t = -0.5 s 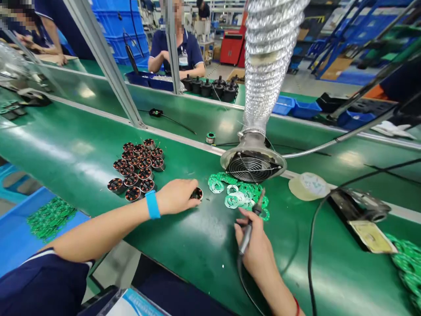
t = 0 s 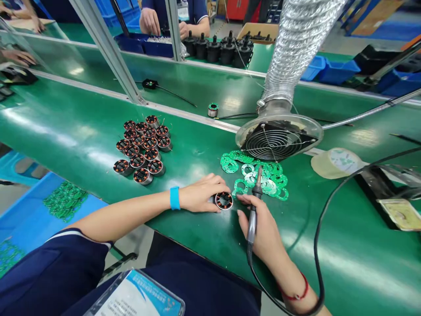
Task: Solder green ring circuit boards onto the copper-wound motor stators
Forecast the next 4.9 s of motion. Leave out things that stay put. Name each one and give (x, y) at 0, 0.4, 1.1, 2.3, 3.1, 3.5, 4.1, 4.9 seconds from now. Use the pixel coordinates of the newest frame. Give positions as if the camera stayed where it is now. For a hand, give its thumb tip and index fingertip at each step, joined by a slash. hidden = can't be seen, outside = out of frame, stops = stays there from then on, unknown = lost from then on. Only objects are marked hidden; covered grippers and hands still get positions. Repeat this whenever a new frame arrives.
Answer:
soldering iron: (253, 215) (254, 222) (257, 217) (284, 244) (281, 248) (279, 241) (270, 246) (269, 223)
copper-wound motor stator: (224, 200) (226, 200) (225, 202) (229, 195) (229, 193) (229, 192) (228, 192) (225, 193)
left hand: (219, 212)/(229, 197) (230, 215)/(228, 191) (224, 214)/(227, 196) (223, 198)/(236, 194) (225, 195)/(235, 191) (224, 194)/(235, 190) (225, 194)/(234, 190) (228, 202)/(233, 190)
right hand: (238, 209)/(239, 196) (236, 215)/(244, 198) (246, 209)/(247, 196) (263, 228)/(263, 223) (260, 230)/(259, 224) (259, 227)/(259, 222) (253, 231)/(254, 224) (248, 211)/(253, 198)

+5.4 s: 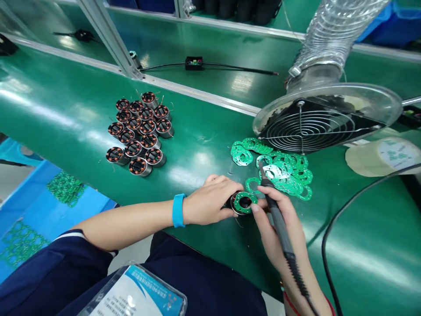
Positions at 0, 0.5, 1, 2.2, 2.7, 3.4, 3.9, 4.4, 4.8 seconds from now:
soldering iron: (279, 222) (261, 221) (263, 229) (285, 235) (251, 220) (258, 228) (286, 241) (287, 229) (257, 224)
green ring circuit board: (245, 202) (240, 203) (236, 204) (235, 200) (235, 199) (239, 203) stops
left hand: (237, 213)/(243, 196) (230, 190)/(233, 194) (237, 193)/(235, 195) (226, 188)/(226, 188) (224, 188)/(226, 186) (237, 196)/(232, 195) (229, 191)/(229, 192) stops
right hand: (251, 204)/(255, 188) (240, 210)/(243, 190) (246, 211)/(243, 195) (282, 236)/(272, 222) (236, 210)/(236, 187) (240, 212)/(236, 197) (280, 240)/(269, 224) (261, 220)/(271, 198) (245, 211)/(238, 187)

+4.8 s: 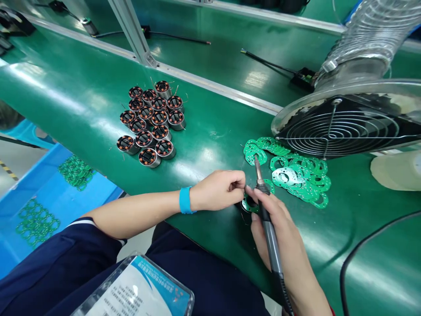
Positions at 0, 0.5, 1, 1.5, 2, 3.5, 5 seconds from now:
soldering iron: (268, 228) (276, 221) (271, 233) (298, 254) hidden (290, 254) hidden
copper-wound motor stator: (247, 203) (251, 203) (248, 206) (245, 204) (248, 204) (251, 196) outside
green ring circuit board: (250, 203) (257, 203) (252, 206) (253, 204) (254, 203) (248, 203) outside
left hand: (238, 190)/(237, 193) (237, 190)/(238, 197) (247, 198)/(245, 200) (241, 191)/(240, 195) (240, 192)/(240, 196) (241, 199)/(263, 175) outside
right hand: (255, 213)/(251, 187) (248, 209)/(266, 184) (252, 214)/(255, 197) (290, 254)/(285, 231) unknown

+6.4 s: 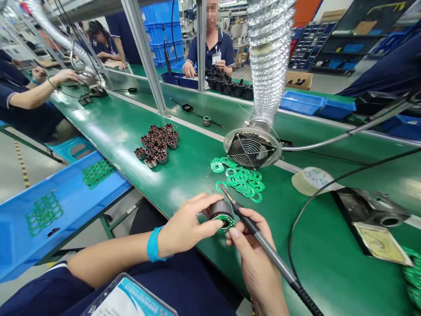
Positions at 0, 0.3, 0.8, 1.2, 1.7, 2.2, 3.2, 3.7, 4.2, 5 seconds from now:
soldering iron: (258, 235) (283, 252) (270, 231) (246, 202) (208, 190) (217, 198) hidden hidden (233, 204) (208, 210)
copper-wound motor stator: (222, 213) (247, 228) (237, 205) (213, 184) (184, 184) (193, 192) (224, 123) (185, 119) stops
copper-wound motor stator: (151, 162) (151, 162) (151, 162) (151, 162) (151, 162) (151, 162) (152, 161) (152, 161) (168, 181) (198, 200)
green ring circuit board: (223, 221) (250, 229) (237, 205) (214, 186) (182, 183) (193, 190) (188, 133) (187, 116) stops
left hand: (220, 219)/(227, 201) (248, 228)/(243, 214) (244, 213)/(245, 214) (217, 198)/(228, 188) (189, 195)/(197, 197) (201, 201)/(202, 209) (229, 120)/(225, 118) (152, 166)/(155, 159) (168, 183)/(170, 182) (194, 205)/(203, 199)
right hand: (232, 225)/(238, 211) (245, 247)/(269, 226) (246, 218)/(255, 205) (233, 196)/(239, 188) (196, 188)/(203, 179) (205, 203)/(206, 191) unknown

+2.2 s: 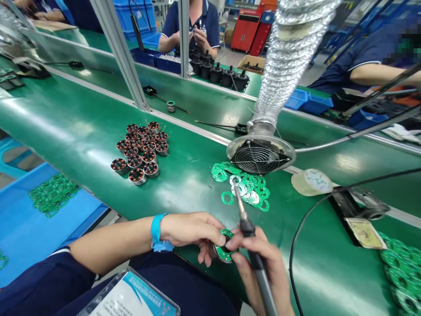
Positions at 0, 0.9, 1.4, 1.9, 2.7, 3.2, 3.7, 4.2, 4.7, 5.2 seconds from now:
soldering iron: (253, 246) hidden hidden (253, 229) (224, 239) (248, 220) (243, 225) (253, 235) stops
copper-wound motor stator: (223, 245) (223, 123) (184, 124) stops
copper-wound motor stator: (137, 177) (138, 176) (138, 176) (165, 200) (207, 222) (205, 208) (207, 198) stops
green ring circuit board: (225, 246) (194, 147) (185, 119) stops
left hand: (230, 247)/(225, 249) (226, 117)/(221, 115) (140, 184)/(143, 174) (166, 205)/(168, 202) (203, 229)/(212, 219) (202, 215)/(211, 206) (207, 206)/(214, 193) stops

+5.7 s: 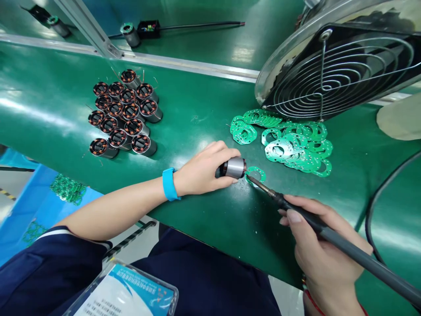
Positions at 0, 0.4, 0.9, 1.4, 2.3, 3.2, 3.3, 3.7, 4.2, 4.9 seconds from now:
soldering iron: (319, 228) (319, 230) (323, 240) (318, 239) (315, 244) (314, 242) (314, 242) (300, 232) (295, 222) (272, 201)
copper-wound motor stator: (233, 168) (233, 168) (232, 176) (232, 174) (232, 175) (233, 175) (233, 175) (233, 176) (231, 173) (233, 184)
green ring circuit board: (255, 176) (255, 176) (255, 176) (255, 176) (255, 176) (255, 176) (255, 176) (255, 176) (254, 175) (239, 184)
left hand: (234, 179)/(240, 160) (234, 178)/(241, 161) (234, 189)/(241, 171) (235, 187)/(240, 168) (235, 188)/(239, 169) (236, 187)/(239, 169) (235, 187)/(239, 170) (235, 187)/(239, 169) (239, 186)/(237, 169) (220, 184)/(242, 176)
right hand: (285, 207)/(284, 198) (286, 208)/(283, 200) (294, 222)/(295, 213) (286, 219)/(284, 209) (285, 220)/(285, 211) (281, 220)/(283, 208) (283, 221)/(286, 209) (269, 207)/(268, 184) (267, 198)/(273, 180) (244, 187)/(255, 164)

